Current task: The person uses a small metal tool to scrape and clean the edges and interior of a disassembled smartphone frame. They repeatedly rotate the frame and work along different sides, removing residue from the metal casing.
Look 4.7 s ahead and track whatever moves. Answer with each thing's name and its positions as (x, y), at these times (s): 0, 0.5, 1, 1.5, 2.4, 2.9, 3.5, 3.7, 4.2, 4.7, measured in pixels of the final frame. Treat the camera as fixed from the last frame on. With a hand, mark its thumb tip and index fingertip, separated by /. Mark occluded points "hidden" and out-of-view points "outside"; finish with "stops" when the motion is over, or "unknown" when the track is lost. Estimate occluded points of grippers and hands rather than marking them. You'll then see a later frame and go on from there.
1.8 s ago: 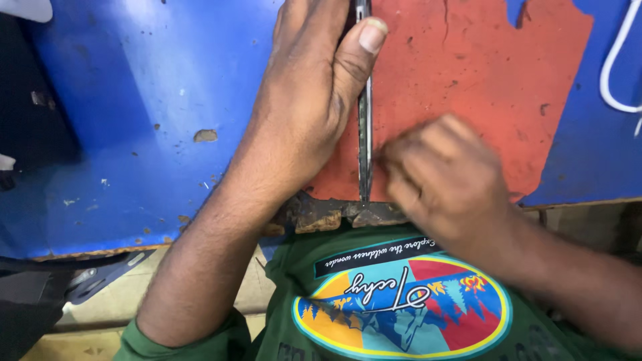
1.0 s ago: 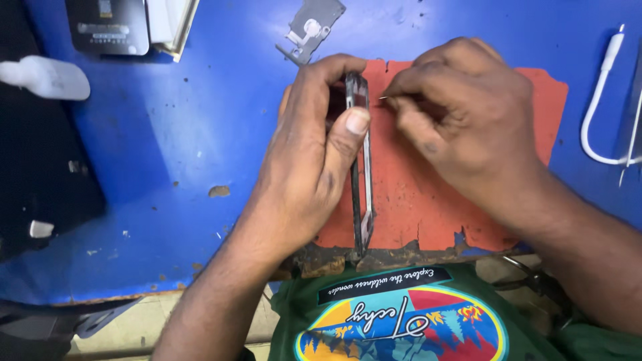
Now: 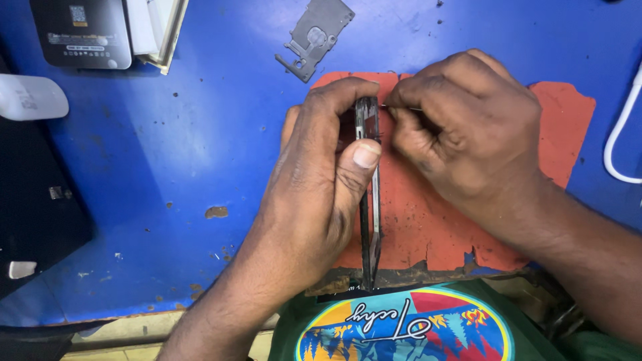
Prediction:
small metal scraper blade: (387, 106) (383, 126) (383, 121) (381, 122) (384, 127) (384, 123) (383, 128) (383, 141) (381, 161) (384, 150)
right hand: (393, 107)/(403, 103) (392, 126)/(398, 117) (388, 121)/(396, 114) (386, 122)/(395, 116) (388, 126)/(397, 121) (389, 124)/(398, 118) (390, 129)/(397, 124) (391, 145)/(395, 134) (390, 161)/(393, 152) (388, 153)/(396, 147)

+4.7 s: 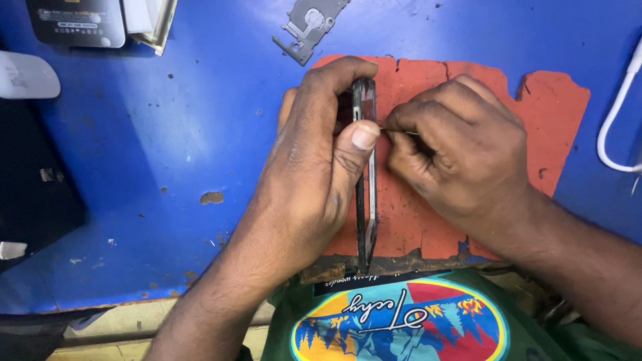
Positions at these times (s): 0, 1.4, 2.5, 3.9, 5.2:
small metal scraper blade: (386, 129) (381, 141) (382, 147) (384, 163) (384, 178)
right hand: (390, 133)/(398, 126) (391, 143)/(394, 136) (397, 147)/(399, 140) (399, 168)/(401, 162) (393, 177)/(395, 170)

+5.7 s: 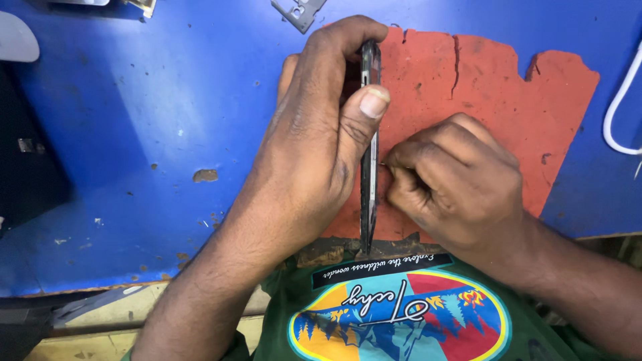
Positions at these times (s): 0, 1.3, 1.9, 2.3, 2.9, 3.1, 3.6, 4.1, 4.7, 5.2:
disassembled smartphone frame: (369, 147) (368, 142) (366, 144) (364, 142) (365, 143) (365, 140) (364, 143) (366, 141) (348, 147) (314, 95)
small metal scraper blade: (385, 164) (384, 171) (382, 183) (379, 194) (380, 189) (379, 192) (379, 191) (381, 189) (408, 183) (455, 151)
left hand: (374, 96)/(368, 43) (371, 89)/(362, 36) (369, 93)/(363, 40) (366, 92)/(361, 40) (369, 93)/(361, 41) (366, 90)/(361, 39) (368, 95)/(360, 43) (366, 92)/(361, 45) (347, 88)/(335, 50) (253, 14)/outside
right hand: (396, 167)/(399, 159) (393, 174)/(399, 169) (392, 185)/(395, 179) (392, 197)/(393, 190) (395, 192)/(395, 187) (395, 193)/(393, 187) (395, 192)/(395, 189) (395, 194)/(394, 188) (414, 192)/(414, 179) (532, 171)/(539, 158)

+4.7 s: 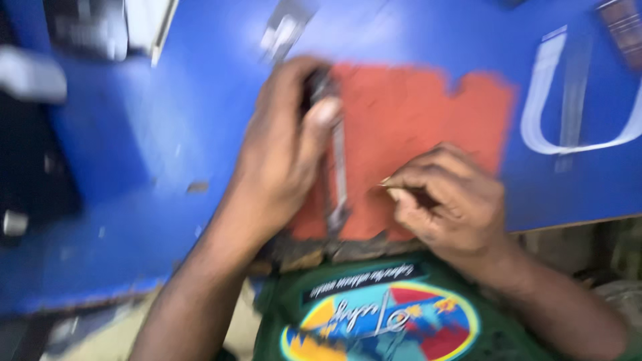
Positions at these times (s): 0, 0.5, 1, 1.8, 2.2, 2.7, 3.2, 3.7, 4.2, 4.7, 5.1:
disassembled smartphone frame: (331, 152) (300, 108) (341, 168) (347, 215) (336, 210) (205, 230) (317, 192) (386, 138) stops
small metal scraper blade: (387, 185) (425, 155) (425, 155) (425, 155) (425, 155) (429, 159) (492, 141) (461, 93) (429, 75) (418, 103) (425, 89)
left hand: (328, 102)/(318, 71) (248, 44)/(234, 13) (275, 181)/(252, 156) (268, 231)/(253, 175) (262, 226)/(244, 168) (184, 217)/(156, 148) (320, 158)/(325, 86) (420, 63)/(433, 10) (411, 75)/(438, 14) (414, 80)/(439, 18) (411, 80)/(435, 23)
right hand: (393, 193)/(392, 181) (492, 171)/(495, 159) (379, 209)/(386, 122) (526, 171)/(539, 151) (447, 172)/(454, 159) (440, 166)/(448, 150) (501, 145)/(508, 144) (484, 98)/(482, 82) (445, 82)/(447, 69) (430, 108)/(429, 97) (434, 97)/(438, 83)

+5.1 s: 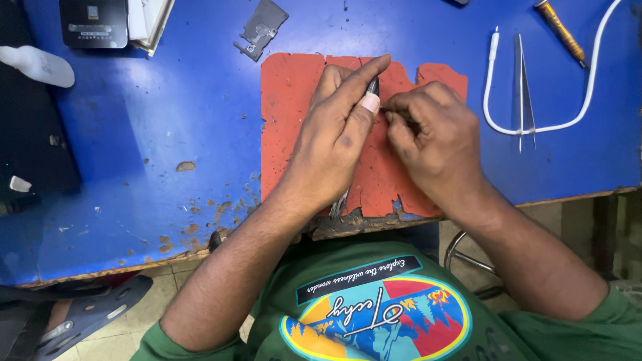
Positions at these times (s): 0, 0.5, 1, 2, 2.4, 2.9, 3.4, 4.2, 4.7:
disassembled smartphone frame: (357, 148) (353, 149) (348, 149) (345, 171) (327, 183) (344, 180) stops
small metal scraper blade: (384, 109) (348, 205) (446, 166) (461, 154) (381, 158) (292, 185) (292, 182) (288, 184) (296, 199)
left hand: (370, 101)/(383, 60) (367, 102)/(381, 60) (355, 99)/(342, 69) (302, 192)/(281, 139) (299, 232)/(287, 208) (316, 236)/(313, 214) (310, 237)/(314, 214) (309, 238)/(316, 215) (310, 238)/(314, 220)
right hand: (392, 116)/(393, 104) (359, 212)/(358, 202) (452, 172)/(454, 160) (469, 162)/(470, 148) (403, 163)/(404, 153) (305, 181)/(302, 176) (308, 184)/(302, 177) (308, 188)/(300, 180) (310, 196)/(304, 188)

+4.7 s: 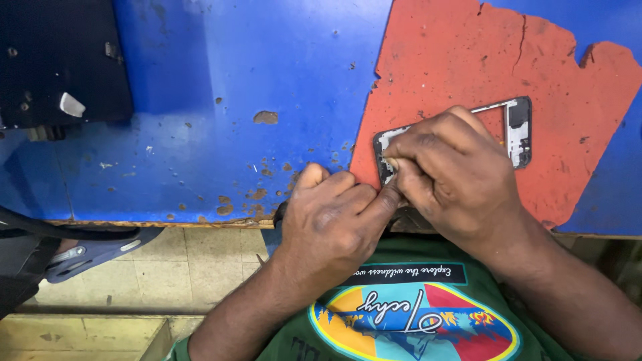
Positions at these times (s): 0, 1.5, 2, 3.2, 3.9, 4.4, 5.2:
disassembled smartphone frame: (452, 143) (457, 145) (445, 157) (454, 156) stops
small metal scraper blade: (386, 160) (388, 143) (459, 123) (509, 183) (508, 212) (525, 245) hidden
metal tweezers: outside outside outside (527, 154) (504, 196) (502, 205) outside
left hand: (385, 207)/(397, 188) (387, 216)/(398, 195) (398, 210)/(396, 184) (502, 197)/(504, 186) (504, 219)/(501, 213) (517, 249)/(511, 237) (481, 266)/(480, 258)
right hand: (396, 158)/(396, 147) (399, 140)/(396, 131) (465, 135)/(471, 114) (568, 190)/(548, 151) (521, 228)/(511, 193) (518, 221)/(507, 215) outside

